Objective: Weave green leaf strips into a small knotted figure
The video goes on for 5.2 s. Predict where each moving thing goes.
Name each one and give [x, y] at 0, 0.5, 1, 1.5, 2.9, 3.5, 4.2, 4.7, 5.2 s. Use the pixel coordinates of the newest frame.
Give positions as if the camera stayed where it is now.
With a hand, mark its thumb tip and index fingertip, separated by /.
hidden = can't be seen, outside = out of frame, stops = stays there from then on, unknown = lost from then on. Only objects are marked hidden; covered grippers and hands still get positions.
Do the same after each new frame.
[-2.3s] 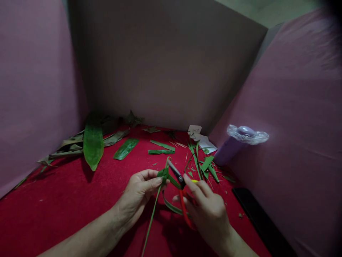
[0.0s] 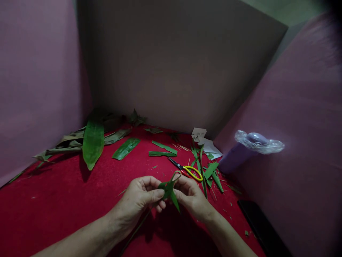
woven green leaf figure: [168, 189] [169, 194] [170, 196] [171, 197] [170, 198] [170, 196] [171, 198] stops
left hand: [167, 192]/[162, 191] [169, 193]/[166, 187] [170, 194]/[169, 191] [172, 195]/[167, 193] [170, 193]/[164, 198] [171, 199]/[164, 200] [171, 195]/[167, 193] [172, 199]/[164, 197] [173, 204]/[170, 194]
right hand: [172, 190]/[172, 191] [170, 193]/[172, 196] [174, 197]/[173, 198] [174, 199]/[173, 199] [175, 199]/[172, 197] [175, 198]/[174, 198] [178, 199]/[174, 199] [174, 199]/[171, 202] [175, 197]/[171, 199]

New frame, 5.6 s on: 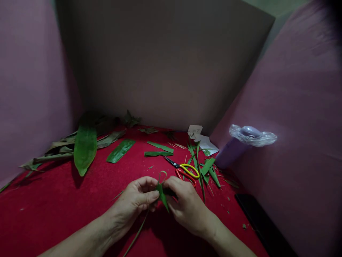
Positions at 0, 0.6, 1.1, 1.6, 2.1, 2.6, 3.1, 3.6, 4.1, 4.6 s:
woven green leaf figure: [161, 190] [157, 187] [154, 189] [155, 189] [154, 190] [155, 191] [154, 191] [155, 192] [154, 190] [153, 189]
left hand: [161, 193]/[158, 186] [160, 189]/[161, 185] [158, 181]/[158, 188] [160, 189]/[159, 185] [158, 191]/[157, 185] [160, 192]/[158, 182] [161, 190]/[157, 184] [160, 188]/[156, 185] [157, 182]/[156, 187] [154, 181]/[155, 185]
right hand: [165, 194]/[163, 196] [165, 192]/[161, 190] [162, 199]/[158, 194] [162, 200]/[162, 206] [158, 203]/[161, 209] [160, 203]/[161, 209] [160, 205]/[159, 210] [161, 205]/[163, 215] [161, 200]/[163, 208] [161, 198]/[160, 205]

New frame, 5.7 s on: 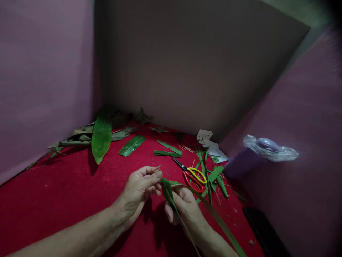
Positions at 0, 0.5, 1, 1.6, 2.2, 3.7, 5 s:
left hand: [164, 173]/[161, 177] [168, 180]/[165, 184] [167, 175]/[169, 183] [170, 182]/[166, 189] [172, 186]/[169, 191] [172, 185]/[170, 188] [172, 188]/[176, 186]
right hand: [167, 186]/[163, 193] [169, 187]/[164, 197] [168, 187]/[166, 196] [165, 193]/[164, 198] [168, 191]/[166, 196] [176, 187]/[176, 197] [175, 189]/[177, 197]

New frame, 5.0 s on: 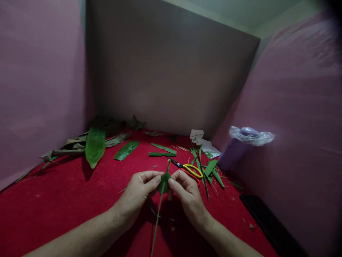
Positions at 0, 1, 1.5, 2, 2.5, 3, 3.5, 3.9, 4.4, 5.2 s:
left hand: [166, 177]/[170, 177] [168, 179]/[165, 183] [167, 178]/[165, 183] [164, 172]/[169, 178] [164, 177]/[164, 174] [164, 175]/[163, 172] [166, 179]/[169, 180] [173, 184]/[170, 180] [168, 180]/[168, 182] [168, 178]/[166, 183]
right hand: [169, 179]/[172, 187] [171, 179]/[171, 188] [171, 180]/[172, 187] [172, 179]/[174, 186] [175, 179]/[176, 185] [177, 177]/[177, 184] [174, 181]/[173, 185] [173, 182]/[173, 188] [177, 171]/[172, 173] [170, 191]/[167, 185]

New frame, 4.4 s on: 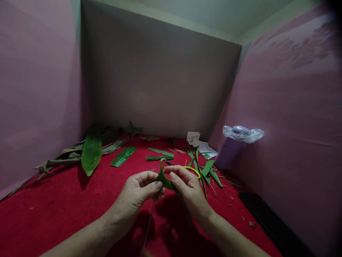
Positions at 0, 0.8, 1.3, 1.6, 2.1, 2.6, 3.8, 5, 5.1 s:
right hand: [172, 173]/[167, 175] [165, 193]/[163, 188] [160, 190]/[162, 195] [161, 194]/[158, 200] [163, 181]/[163, 189] [164, 181]/[167, 190] [161, 185]/[165, 192] [160, 188]/[166, 192] [161, 188]/[167, 193]

